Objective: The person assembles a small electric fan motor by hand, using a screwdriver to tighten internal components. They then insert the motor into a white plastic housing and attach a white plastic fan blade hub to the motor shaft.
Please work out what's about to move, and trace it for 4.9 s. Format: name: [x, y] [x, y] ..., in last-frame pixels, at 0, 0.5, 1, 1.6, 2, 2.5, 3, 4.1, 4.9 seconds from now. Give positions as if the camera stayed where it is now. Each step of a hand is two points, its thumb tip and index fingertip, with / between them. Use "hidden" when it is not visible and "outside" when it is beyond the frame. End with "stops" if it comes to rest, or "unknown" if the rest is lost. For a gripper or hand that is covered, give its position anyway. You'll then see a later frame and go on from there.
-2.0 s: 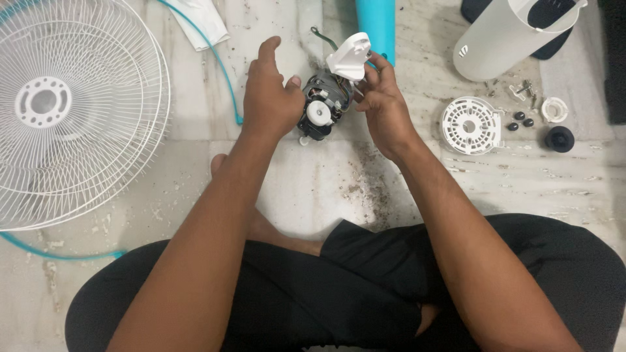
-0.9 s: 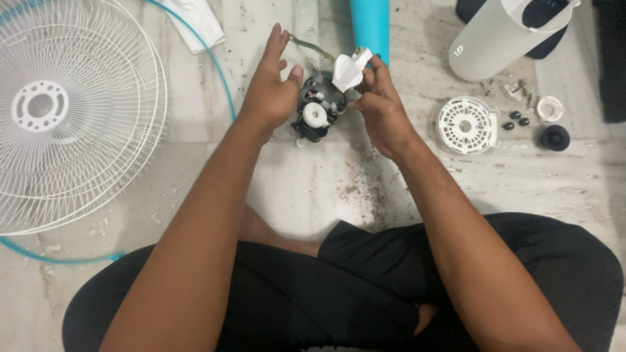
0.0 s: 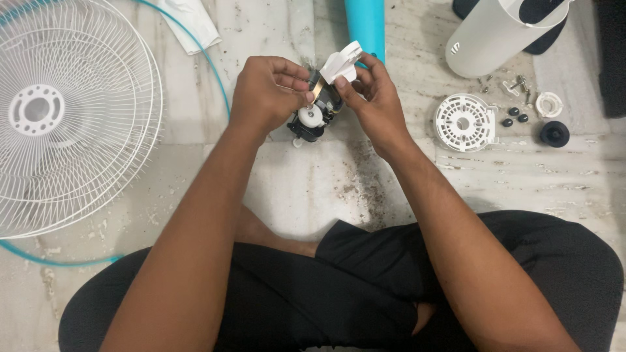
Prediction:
fan motor with white bracket: [317, 104] [314, 104] [316, 103] [317, 105] [318, 104] [318, 103] [322, 105] [332, 111] [332, 111]
left hand: [309, 100]/[305, 79] [313, 98]/[308, 87] [312, 98]/[307, 97] [313, 97]/[304, 101] [315, 102]/[305, 103] [311, 96]/[305, 94] [318, 96]/[301, 105] [313, 83]/[294, 73] [337, 94]/[337, 85]
right hand: [338, 81]/[354, 53] [329, 88]/[342, 69] [322, 95]/[332, 77] [319, 91]/[337, 68] [320, 93]/[336, 74] [375, 93]/[385, 77] [369, 119]/[361, 109] [376, 129]/[375, 117] [342, 94]/[332, 94]

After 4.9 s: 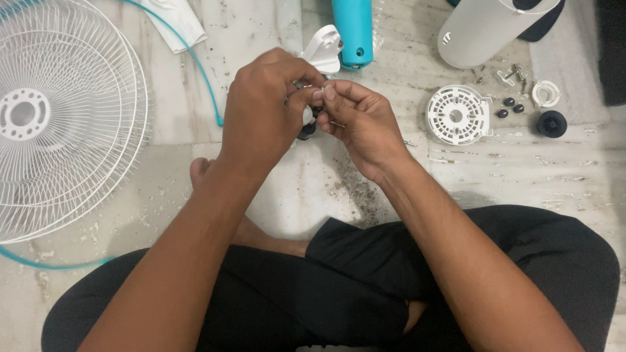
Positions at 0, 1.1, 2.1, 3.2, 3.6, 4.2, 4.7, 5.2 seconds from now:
fan motor with white bracket: [309, 115] [309, 115] [306, 104] [303, 106] stops
small metal screw: [322, 91] [319, 92] [305, 103] [301, 104] [301, 105] hidden hidden [304, 105]
left hand: [318, 91]/[318, 82] [314, 93]/[306, 90] [291, 102]/[297, 98] [292, 102]/[295, 98] [295, 106]/[294, 97] [310, 113]/[304, 100] [305, 103]/[302, 97] [300, 102]/[300, 98]
right hand: [326, 91]/[316, 91] [324, 91]/[318, 102] [310, 94]/[322, 111] [305, 97]/[307, 106] [307, 98]/[307, 105] [307, 98]/[317, 101] [311, 91]/[314, 103] [313, 106]/[308, 101]

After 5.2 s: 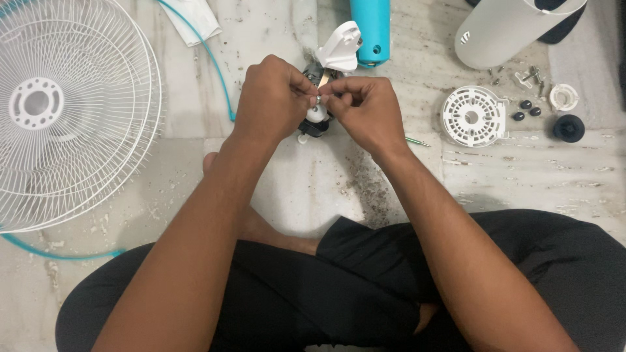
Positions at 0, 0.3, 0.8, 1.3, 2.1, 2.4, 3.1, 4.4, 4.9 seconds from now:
green screwdriver: [409, 140] [409, 140] [409, 140] [409, 140] [377, 129] [386, 90] [360, 61] [352, 63] [352, 62]
left hand: [315, 97]/[315, 93] [315, 97]/[314, 93] [312, 97]/[311, 92] [311, 99]/[312, 98] [318, 99]/[320, 93] [319, 97]/[317, 93] [316, 97]/[317, 90] [318, 98]/[317, 90] [324, 109]/[317, 95]
right hand: [328, 102]/[322, 96] [325, 102]/[321, 94] [322, 99]/[322, 95] [320, 101]/[325, 103] [381, 139]/[379, 128] [378, 77]/[391, 66] [363, 48]/[371, 24] [346, 61]/[347, 12] [346, 60]/[346, 10]

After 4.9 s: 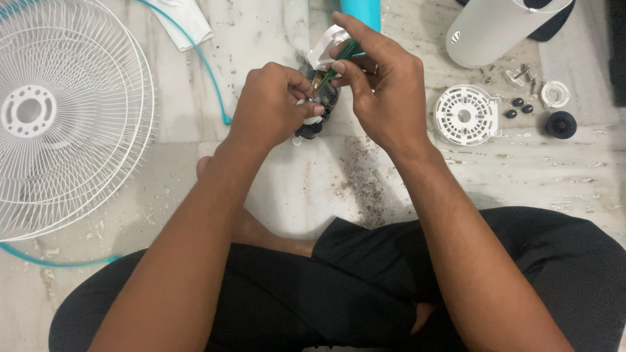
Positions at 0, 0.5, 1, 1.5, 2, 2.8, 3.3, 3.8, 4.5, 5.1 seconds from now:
right hand: [337, 64]/[334, 14] [335, 63]/[332, 14] [337, 59]/[333, 21] [333, 64]/[324, 29] [340, 57]/[329, 21] [338, 59]/[327, 33] [344, 55]/[337, 33] [343, 53]/[352, 39] [332, 61]/[338, 32] [335, 57]/[341, 33]

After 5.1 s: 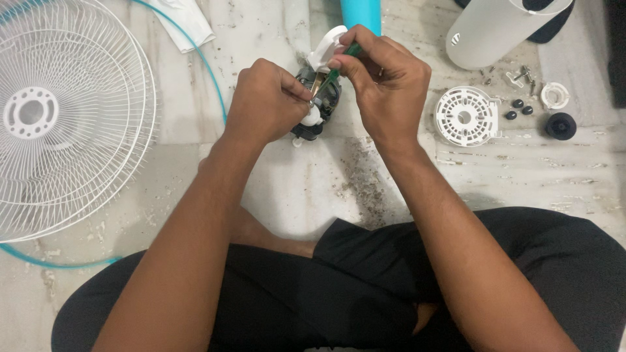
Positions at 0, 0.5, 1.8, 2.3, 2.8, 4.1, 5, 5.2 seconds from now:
left hand: [306, 107]/[306, 99] [301, 102]/[308, 95] [300, 101]/[310, 94] [302, 98]/[310, 95] [301, 100]/[310, 96] [304, 106]/[293, 106] [304, 105]/[296, 108] [303, 105]/[300, 108]
right hand: [333, 58]/[340, 34] [327, 66]/[345, 28] [331, 63]/[334, 27] [330, 62]/[336, 25] [339, 60]/[336, 22] [326, 60]/[331, 12] [330, 53]/[331, 33] [329, 51]/[333, 32]

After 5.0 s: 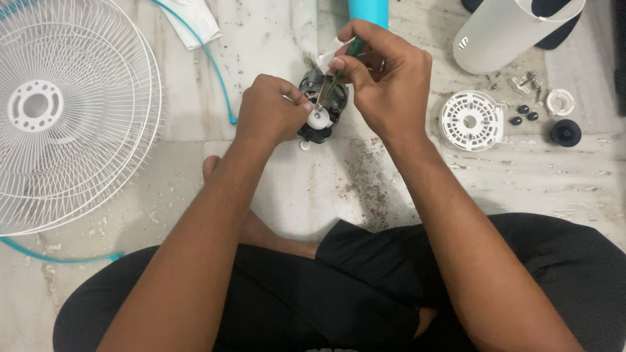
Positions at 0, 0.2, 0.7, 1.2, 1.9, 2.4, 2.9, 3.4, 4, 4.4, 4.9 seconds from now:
green screwdriver: [339, 71] [342, 70] [337, 72] [339, 70] [338, 91] [332, 94] [327, 94] [340, 93] [339, 97] [329, 97] [349, 92]
left hand: [308, 106]/[301, 108] [308, 105]/[304, 108] [308, 106]/[303, 108] [308, 107]/[301, 109] [312, 106]/[307, 111] [314, 110]/[307, 114] [312, 108]/[307, 112] [316, 108]/[309, 111] [320, 109]/[312, 113] stops
right hand: [338, 55]/[340, 34] [336, 53]/[342, 34] [335, 52]/[333, 33] [320, 69]/[332, 42] [357, 91]/[345, 83] [348, 88]/[366, 81] [332, 89]/[332, 77] [343, 105]/[341, 91] [346, 86]/[360, 87] [340, 99]/[338, 92] [344, 110]/[357, 92]

